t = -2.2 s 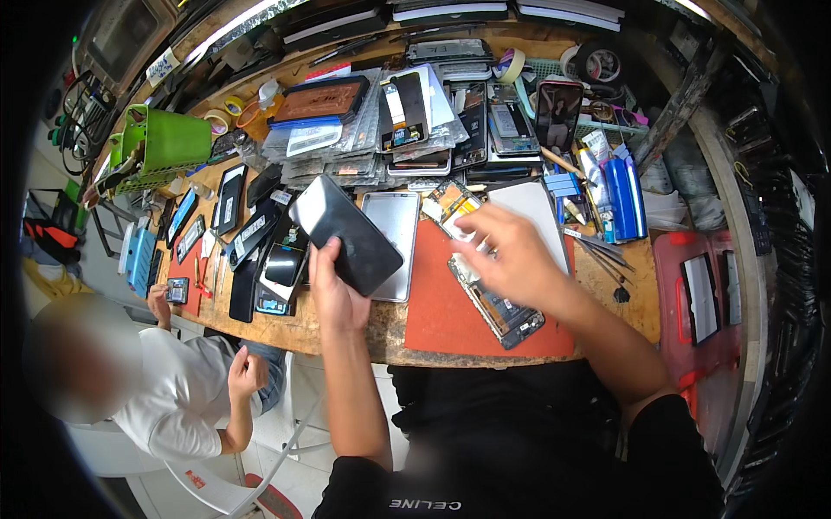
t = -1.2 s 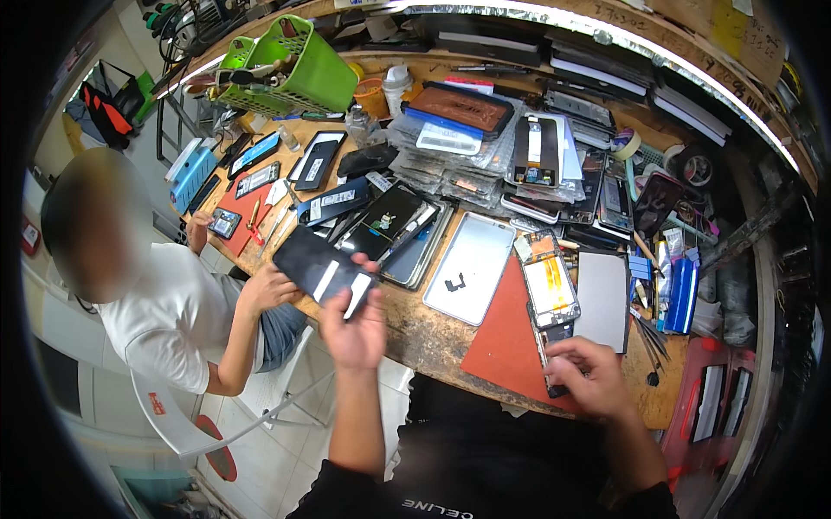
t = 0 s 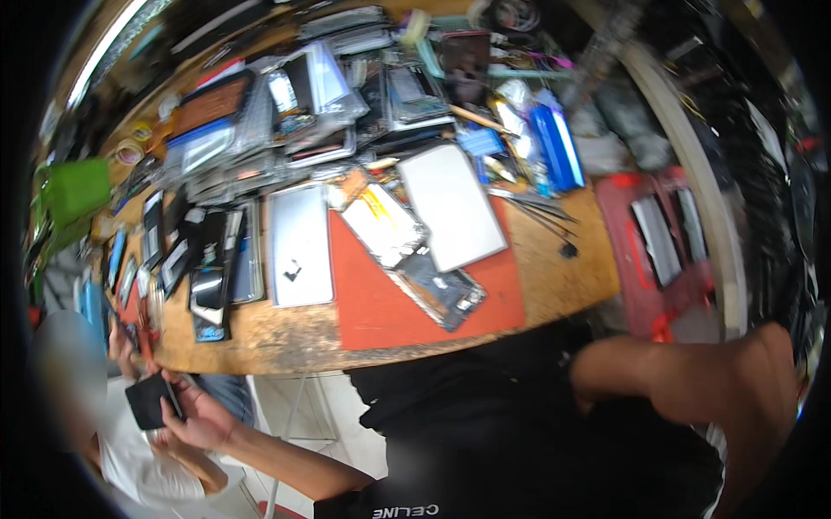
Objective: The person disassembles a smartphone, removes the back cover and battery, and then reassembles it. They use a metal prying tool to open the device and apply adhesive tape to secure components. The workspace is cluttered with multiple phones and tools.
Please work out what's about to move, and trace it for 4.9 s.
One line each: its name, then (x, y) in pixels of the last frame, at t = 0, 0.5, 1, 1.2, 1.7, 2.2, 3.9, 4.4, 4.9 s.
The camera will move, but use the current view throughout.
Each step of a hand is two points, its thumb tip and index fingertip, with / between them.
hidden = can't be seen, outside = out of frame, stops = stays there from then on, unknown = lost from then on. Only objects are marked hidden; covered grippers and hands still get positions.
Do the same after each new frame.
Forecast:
black smartphone: (153, 401) (117, 330) (117, 330) (117, 330) hidden hidden hidden hidden hidden
phone frame with orange flex cables: (378, 219) (378, 219) (348, 204) (278, 244) (237, 315) (252, 308) (272, 240) stops
white panel with black border: (451, 208) (451, 208) (452, 211) (463, 209) (358, 234) (317, 228) stops
smartphone with exposed battery: (434, 283) (434, 283) (434, 283) (434, 283) (434, 283) (434, 283) (420, 276) (447, 310) (394, 314)
left hand: (161, 398)/(149, 370) (193, 334)/(178, 306) (344, 244)/(344, 209) (270, 305)/(271, 265) (272, 353)/(250, 341) (282, 348)/(264, 331) (379, 333)/(379, 316) (394, 345)/(397, 327) (368, 324)/(377, 301)
right hand: (769, 370)/(720, 410) (504, 257)/(506, 246) (502, 229)/(499, 211) (513, 228)/(504, 216) (421, 215)/(409, 204) (403, 194)/(405, 186) (444, 316)/(431, 249) (478, 349)/(472, 302) (538, 213)/(537, 208)

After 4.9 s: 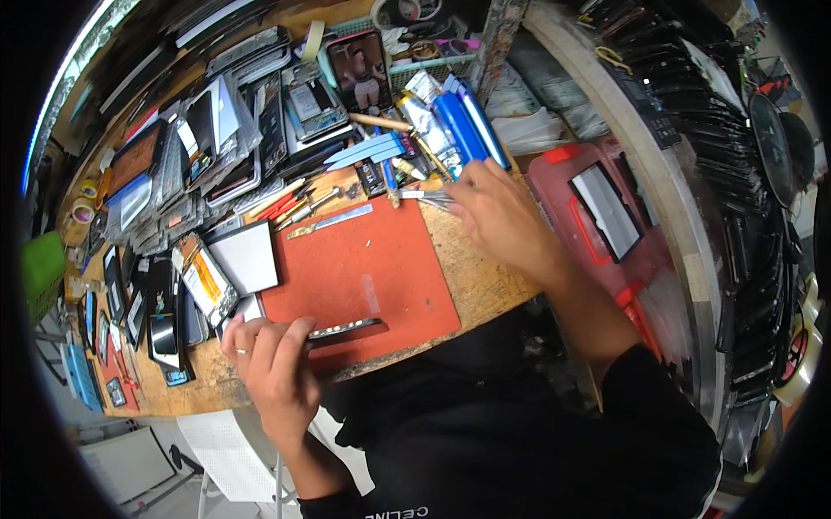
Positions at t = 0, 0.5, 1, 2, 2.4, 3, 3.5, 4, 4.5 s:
smartphone with exposed battery: (318, 336) (217, 410) (285, 354) (337, 311) (336, 308) (327, 320) (327, 329) stops
thin metal prying strip: hidden (459, 199) (427, 219) (419, 247) (424, 274) (446, 297) (454, 318) (460, 330) (463, 344)
left hand: (299, 349)/(302, 325) (192, 425)/(187, 409) (264, 362)/(262, 349) (385, 334)/(337, 283) (385, 334)/(338, 282) (370, 353)/(352, 317) (367, 364)/(359, 335) (376, 367)/(361, 339) (382, 367)/(363, 342)
right hand: (460, 205)/(458, 200) (494, 224)/(487, 216) (390, 227)/(394, 224) (375, 278)/(377, 272) (381, 279)/(376, 275) (388, 315)/(382, 308) (391, 332)/(387, 324) (396, 338)/(389, 329) (401, 344)/(390, 334)

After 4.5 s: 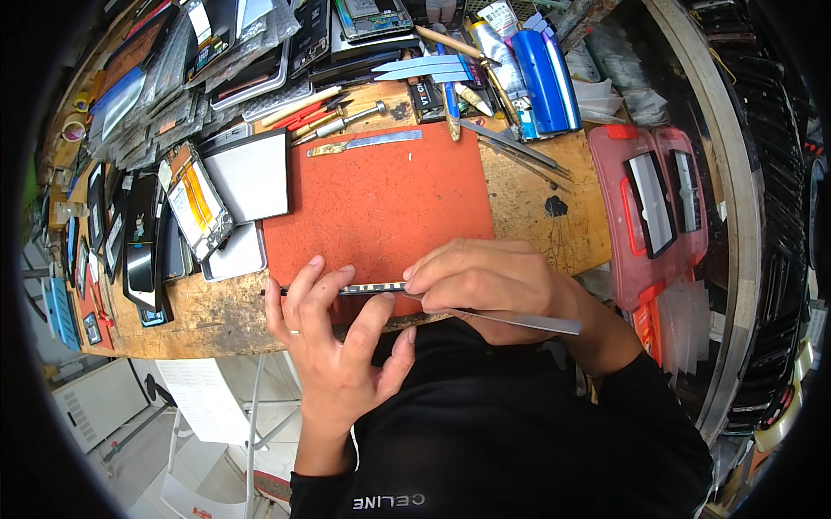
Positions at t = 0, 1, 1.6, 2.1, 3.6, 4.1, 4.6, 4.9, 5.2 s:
smartphone with exposed battery: (360, 291) (377, 294) (417, 282) (434, 271) (363, 274) (364, 297) (342, 281) (364, 264) (360, 263)
thin metal prying strip: (509, 318) (437, 177) stops
left hand: (404, 330)/(390, 300) (401, 309)/(377, 304) (451, 315)/(435, 290) (466, 297)/(459, 277) (376, 294)/(354, 284) (362, 310)/(343, 308) (319, 297)/(249, 256) (329, 293)/(279, 240) (330, 290)/(281, 238)
right hand: (439, 309)/(434, 297) (447, 179)/(452, 161) (82, 102)/(87, 92) (115, 71)/(122, 59) (471, 314)/(476, 309) (438, 343)/(438, 331) (406, 281)/(417, 275) (407, 245)/(416, 235) (373, 245)/(386, 231)

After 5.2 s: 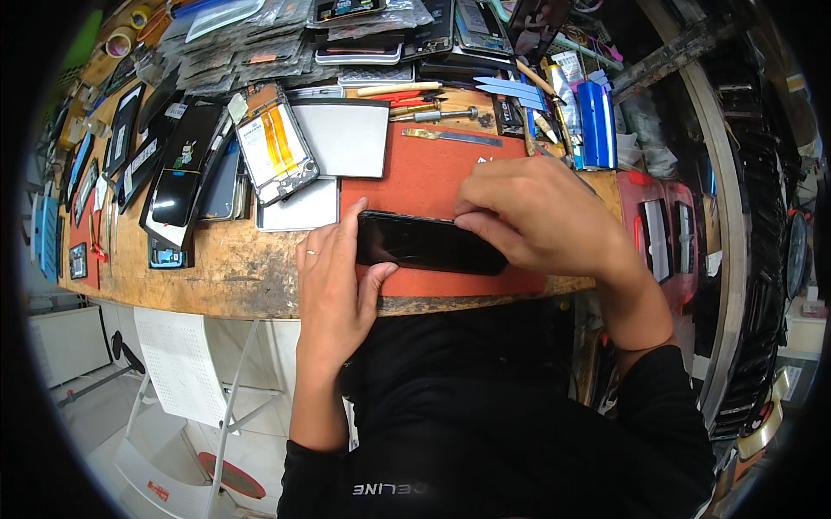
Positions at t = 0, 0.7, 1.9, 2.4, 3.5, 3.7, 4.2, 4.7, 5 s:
smartphone with exposed battery: (430, 243) (438, 243) (472, 228) (446, 233) (446, 227) (441, 234) (440, 247) stops
thin shiny film: hidden hidden hidden hidden hidden (567, 85) (420, 372) hidden hidden
left hand: (388, 266)/(358, 203) (391, 265)/(359, 198) (438, 278)/(447, 186) (401, 254)/(423, 191) (395, 251)/(382, 177) (400, 278)/(364, 195) (396, 356)/(398, 354) (206, 262)/(204, 261) (259, 259)/(253, 250)
right hand: (467, 222)/(481, 212) (394, 209)/(390, 195) (509, 167)/(513, 165) (505, 207)/(502, 201) (421, 149)/(420, 143) (565, 79)/(554, 79) (461, 322)/(463, 300) (436, 321)/(457, 264) (541, 272)/(557, 250)

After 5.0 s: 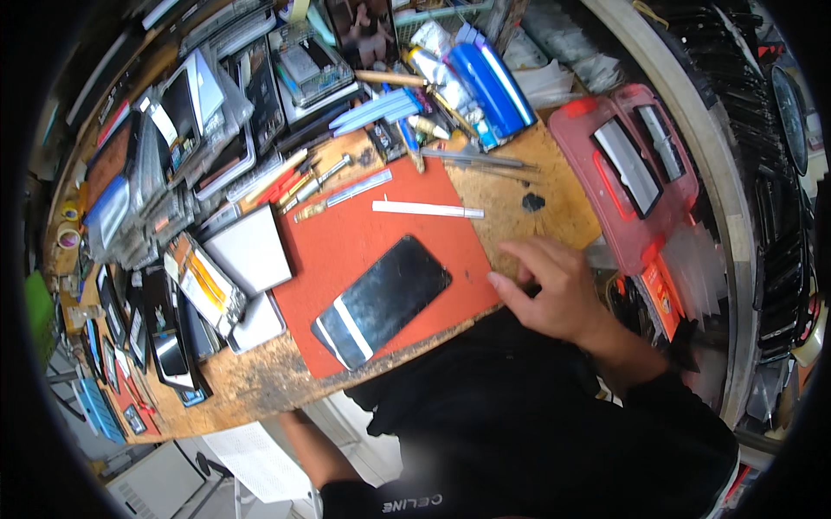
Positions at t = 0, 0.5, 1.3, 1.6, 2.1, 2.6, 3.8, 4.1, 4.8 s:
smartphone with exposed battery: (383, 301) (394, 286) (358, 320) (359, 324) (362, 323) (361, 322) (382, 283) stops
left hand: (275, 347)/(266, 342) (400, 322)/(369, 256) (310, 302)/(310, 278) (317, 308)/(316, 289) (329, 300)/(325, 291) (332, 297)/(326, 290) (283, 284)/(334, 239) (285, 284)/(331, 244) (283, 288)/(331, 246)
right hand: (495, 277)/(501, 248) (422, 298)/(427, 281) (380, 317)/(379, 318) (380, 324)/(379, 325) (389, 320)/(390, 322) (393, 319)/(393, 321) (439, 319)/(432, 319) (445, 307)/(440, 307) (431, 288)/(426, 262)

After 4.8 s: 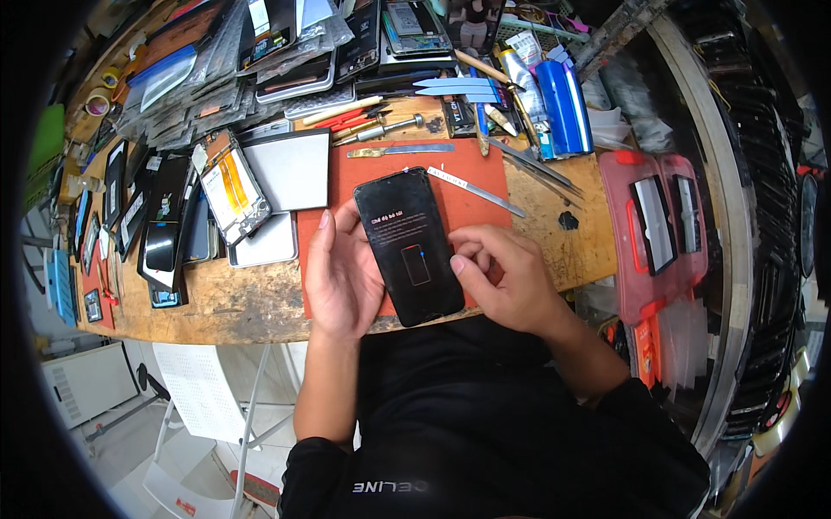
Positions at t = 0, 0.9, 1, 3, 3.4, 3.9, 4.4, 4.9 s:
smartphone with exposed battery: (409, 247) (365, 264) (360, 263) (350, 264) (349, 260) (350, 255) (352, 257) (343, 272)
metal blade with taped handle: (401, 149) (401, 149) (401, 149) (438, 164) (444, 247) (444, 343) (429, 363) (456, 332)
left hand: (314, 214)/(377, 191) (293, 258)/(410, 215) (281, 262)/(406, 218) (348, 304)/(315, 218) (362, 298)/(313, 215) (380, 294)/(325, 216) (383, 290)/(330, 218) (360, 313)/(320, 228)
right hand: (456, 265)/(459, 240) (442, 265)/(447, 245) (445, 255)/(447, 237) (425, 192)/(419, 173) (418, 278)/(420, 265) (427, 315)/(435, 321) (415, 326)/(426, 337) (412, 321)/(424, 322)

